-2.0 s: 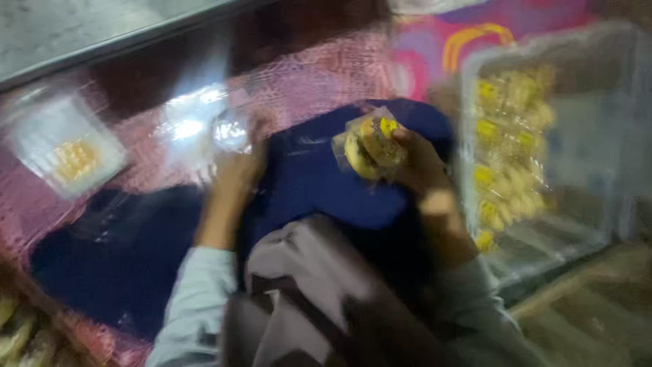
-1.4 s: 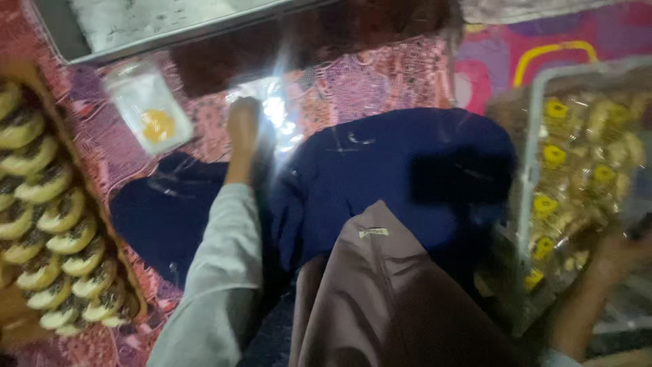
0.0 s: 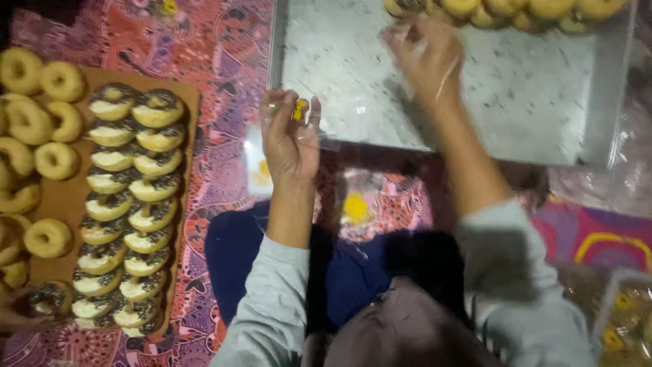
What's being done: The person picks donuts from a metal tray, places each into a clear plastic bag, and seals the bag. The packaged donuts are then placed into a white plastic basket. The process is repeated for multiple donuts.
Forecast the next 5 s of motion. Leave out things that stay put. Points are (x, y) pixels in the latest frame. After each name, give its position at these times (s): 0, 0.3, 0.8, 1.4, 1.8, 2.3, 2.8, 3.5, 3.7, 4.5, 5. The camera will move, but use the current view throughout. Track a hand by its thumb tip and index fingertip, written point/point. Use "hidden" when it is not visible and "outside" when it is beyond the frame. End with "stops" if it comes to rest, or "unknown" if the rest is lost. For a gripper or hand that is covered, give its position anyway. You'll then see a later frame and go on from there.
sprinkle donut: (403, 6) (372, 18) (330, 148) (286, 268) (265, 295) (272, 270) (293, 289) (260, 264) (268, 275) (390, 214) (414, 222)
clear plastic bag with yellow logo: (300, 110) (264, 99) (311, 131) (289, 257) (269, 284) (275, 266) (294, 283) (262, 258) (268, 271) (390, 214) (414, 223)
clear plastic bag with yellow logo: (359, 206) (359, 206) (359, 206) (359, 206) (359, 206) (359, 206) (359, 206) (359, 206) (359, 206) (366, 206) (365, 194)
left hand: (286, 97)/(280, 91) (234, 94)/(248, 85) (291, 135)/(309, 106) (267, 273)/(269, 266) (257, 273)/(257, 262) (258, 282)/(246, 267) (277, 274)/(285, 270) (244, 280)/(247, 285) (246, 275)/(248, 281) (355, 207)/(348, 200) (366, 208)/(361, 195)
right hand: (385, 56)/(398, 39) (362, 37)/(395, 7) (315, 164)/(327, 123) (295, 269)/(297, 248) (262, 290)/(252, 280) (291, 270)/(287, 249) (296, 233)/(286, 234) (293, 267)/(292, 253) (283, 270)/(277, 258) (396, 208)/(396, 202) (365, 199)/(368, 193)

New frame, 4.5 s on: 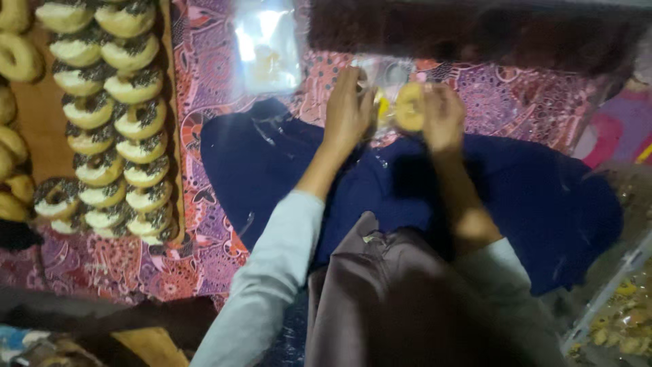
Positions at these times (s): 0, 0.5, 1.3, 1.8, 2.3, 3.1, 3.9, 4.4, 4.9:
sprinkle donut: (411, 107) (438, 117) stops
clear plastic bag with yellow logo: (411, 107) (438, 119) stops
sprinkle donut: hidden hidden hidden outside (317, 44) (273, 210) (274, 182) (296, 187) (286, 162)
clear plastic bag with yellow logo: (381, 94) (389, 79) (368, 56) outside (303, 27) (262, 203) (266, 184) (292, 183) (282, 161)
left hand: (368, 94)/(359, 86) (381, 95)/(375, 78) (349, 46)/(334, 18) outside (257, 31)/outside (249, 181)/(249, 167) (244, 189)/(230, 173) (263, 182)/(262, 173) (241, 152)/(246, 155)
right hand: (418, 96)/(418, 90) (381, 86)/(385, 80) (382, 110)/(378, 84) outside (335, 76)/(347, 5) (269, 195)/(266, 188) (298, 176)/(290, 161) (298, 149)/(301, 157) (297, 125)/(300, 136)

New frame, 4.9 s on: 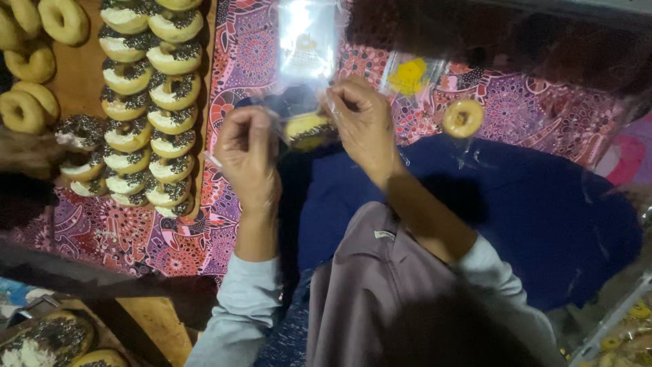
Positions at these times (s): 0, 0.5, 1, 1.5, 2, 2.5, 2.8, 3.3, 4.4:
sprinkle donut: (463, 118) (463, 118) (468, 109) (529, 125) (529, 125) (529, 125) (529, 125) (529, 125) (499, 104)
clear plastic bag with yellow logo: (463, 121) (463, 121) (468, 109) (530, 123) (530, 123) (530, 123) (530, 123) (530, 123) (503, 96)
sprinkle donut: (309, 131) (355, 146) (606, 214) (543, 218) (544, 209) (532, 240) (535, 248) (651, 254) (574, 252)
clear plastic bag with yellow logo: (307, 126) (353, 145) (606, 214) (542, 215) (545, 207) (541, 232) (546, 241) outside (574, 252)
left hand: (265, 114)/(269, 119) (334, 150)/(329, 153) (442, 125)/(483, 103) (521, 189)/(542, 155) (540, 211)/(545, 209) (553, 203)/(553, 208) (559, 227)/(557, 222) (639, 233)/(635, 227) (485, 124)/(480, 82)
right hand: (324, 94)/(325, 107) (364, 156)/(375, 118) (605, 212)/(598, 200) (564, 231)/(553, 218) (548, 215)/(529, 185) (571, 229)/(550, 220) (586, 239)/(566, 231) outside (565, 262)/(576, 246)

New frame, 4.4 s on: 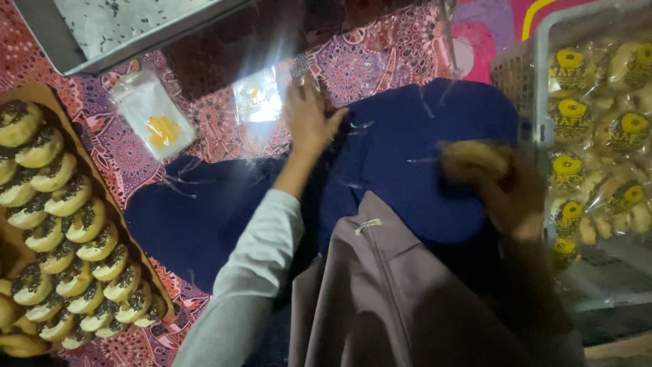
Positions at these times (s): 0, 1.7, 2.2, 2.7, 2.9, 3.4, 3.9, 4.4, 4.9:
sprinkle donut: (309, 94) outside hidden hidden hidden hidden hidden hidden hidden
clear plastic bag with yellow logo: (307, 87) outside hidden hidden hidden hidden hidden hidden hidden
sprinkle donut: (473, 162) outside hidden hidden hidden hidden hidden hidden hidden
clear plastic bag with yellow logo: (473, 162) outside hidden hidden hidden hidden hidden hidden hidden
sprinkle donut: hidden hidden hidden hidden hidden hidden hidden outside (110, 59)
clear plastic bag with yellow logo: (257, 97) (257, 97) (257, 97) (265, 100) (249, 100) (208, 106) (155, 60) (83, 52) (74, 46)
left hand: (344, 104)/(314, 77) (299, 176)/(303, 157) (236, 128)/(231, 127) (243, 87)/(243, 88) (259, 111)/(254, 102) (202, 97)/(185, 85) (126, 52)/(106, 47) (74, 47)/(71, 38) (86, 53)/(107, 10)
right hand: (471, 175)/(471, 156) (595, 187)/(648, 159) unknown

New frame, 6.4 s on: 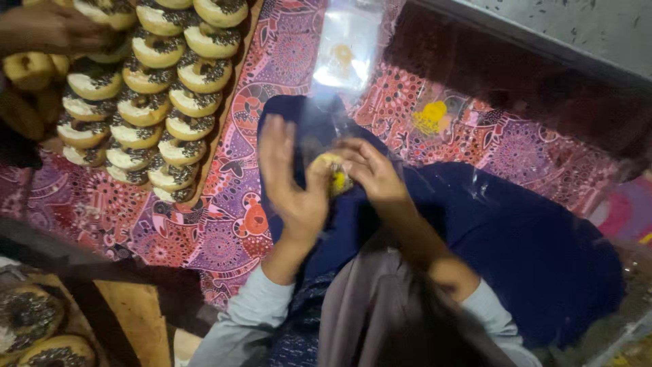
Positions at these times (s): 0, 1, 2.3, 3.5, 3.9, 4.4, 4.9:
sprinkle donut: (330, 173) (309, 180) (478, 168) hidden (481, 167) stops
clear plastic bag with yellow logo: (332, 173) (309, 176) (477, 168) hidden (481, 169) stops
sprinkle donut: hidden hidden hidden hidden outside (639, 6) (526, 23)
clear plastic bag with yellow logo: (433, 115) (433, 115) (437, 119) (520, 71) (478, 15) outside outside
left hand: (303, 152)/(302, 136) (268, 142)/(278, 142) (436, 101)/(441, 96) (518, 128)/(526, 103) outside outside (501, 50)/outside
right hand: (347, 166)/(339, 144) (339, 154)/(328, 149) (499, 137)/(502, 133) (505, 121)/(529, 83) outside (635, 10)/outside (499, 68)/(569, 6)

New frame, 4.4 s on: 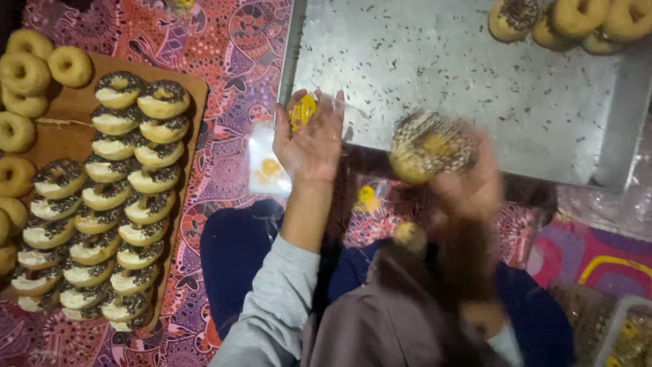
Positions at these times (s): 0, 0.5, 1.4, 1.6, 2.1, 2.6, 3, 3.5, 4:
sprinkle donut: (410, 238) (410, 238) (410, 238) (410, 238) (410, 238) (410, 238) (410, 238) (411, 245) (413, 252)
clear plastic bag with yellow logo: (410, 238) (410, 238) (410, 238) (410, 238) (410, 238) (410, 238) (410, 238) (411, 245) (413, 252)
sprinkle donut: (432, 148) (357, 169) (264, 303) (250, 312) (264, 293) (267, 291) (254, 288) (423, 233) (413, 244)
clear plastic bag with yellow logo: (311, 114) (332, 156) (246, 318) (232, 321) (246, 303) (254, 300) (248, 297) (423, 237) (419, 250)
left hand: (276, 108)/(301, 96) (350, 190)/(309, 143) (240, 287)/(248, 278) (232, 285)/(240, 276) (238, 281)/(242, 276) (225, 277)/(242, 267) (229, 294)/(235, 301) (391, 227)/(384, 222) (427, 256)/(408, 226)
right hand: (430, 151)/(451, 109) (361, 195)/(385, 155) (279, 288)/(274, 278) (253, 302)/(253, 295) (295, 234)/(287, 217) (285, 271)/(278, 261) (283, 274)/(286, 274) (427, 230)/(421, 226) (450, 228)/(426, 232)

